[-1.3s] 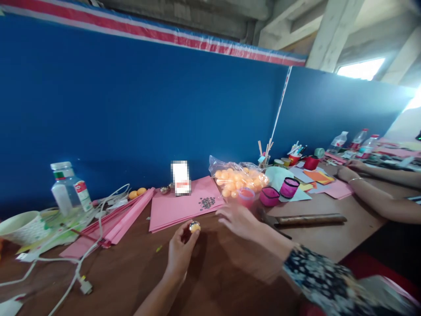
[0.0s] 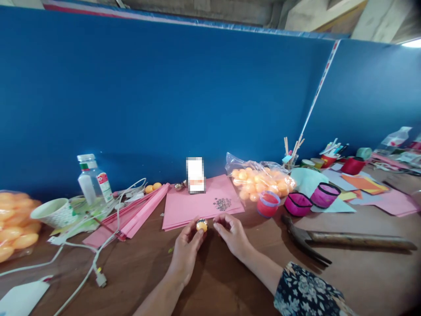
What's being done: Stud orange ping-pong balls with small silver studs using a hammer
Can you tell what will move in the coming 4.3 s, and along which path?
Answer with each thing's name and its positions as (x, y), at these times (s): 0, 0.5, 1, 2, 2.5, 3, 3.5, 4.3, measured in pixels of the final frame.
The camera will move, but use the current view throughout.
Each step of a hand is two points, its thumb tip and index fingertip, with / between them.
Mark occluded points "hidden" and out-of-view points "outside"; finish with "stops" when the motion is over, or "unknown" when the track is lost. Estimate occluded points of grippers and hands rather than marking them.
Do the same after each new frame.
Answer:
right hand: (216, 224)/(215, 223) (216, 221)/(215, 224) (217, 223)/(215, 223) (214, 226)/(213, 228) (212, 228)/(212, 230) (210, 230)/(211, 234) stops

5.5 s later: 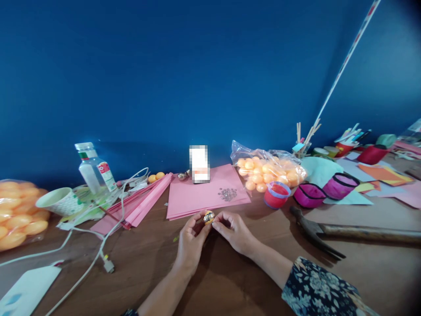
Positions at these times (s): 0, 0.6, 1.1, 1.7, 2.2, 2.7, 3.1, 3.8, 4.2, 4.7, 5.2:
right hand: (215, 223)/(215, 227) (215, 222)/(218, 225) (214, 223)/(218, 227) (214, 224)/(219, 227) (213, 224)/(218, 226) (214, 221)/(218, 220) (213, 223)/(214, 217) (214, 221)/(214, 217) (215, 223)/(214, 216) (214, 226)/(213, 218) (270, 239)/(264, 230)

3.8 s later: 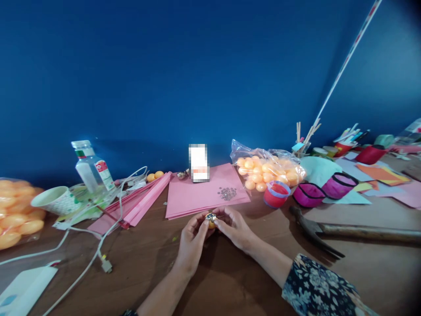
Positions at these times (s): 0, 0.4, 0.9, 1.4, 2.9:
orange ping-pong ball with silver studs: (211, 219) (211, 220) (210, 221) (208, 220) (217, 228)
claw hammer with wooden handle: (351, 232) (351, 232) (351, 232) (351, 232) (274, 286)
left hand: (209, 221)/(209, 213) (210, 222)/(209, 213) (211, 222)/(209, 215) (204, 221)/(204, 210) (223, 238)/(218, 217)
right hand: (214, 220)/(213, 216) (215, 222)/(213, 216) (213, 225)/(213, 217) (270, 238)/(264, 229) (254, 270)/(249, 262)

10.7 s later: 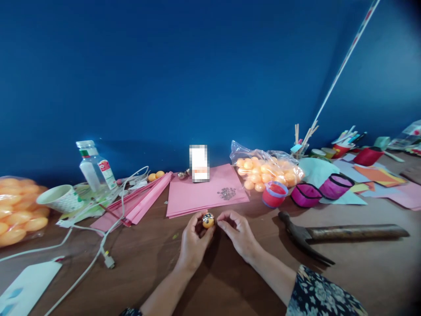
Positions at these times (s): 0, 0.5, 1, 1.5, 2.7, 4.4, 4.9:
right hand: (219, 222)/(219, 222) (218, 224)/(218, 227) (217, 225)/(217, 227) stops

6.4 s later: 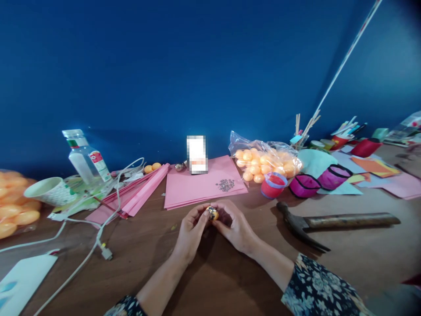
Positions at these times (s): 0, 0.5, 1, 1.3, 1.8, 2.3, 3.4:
right hand: (215, 221)/(212, 207) (216, 216)/(213, 208) (214, 220)/(214, 206) (214, 220)/(216, 206) (224, 213)/(222, 200) (227, 184)/(225, 184) (217, 196)/(217, 197)

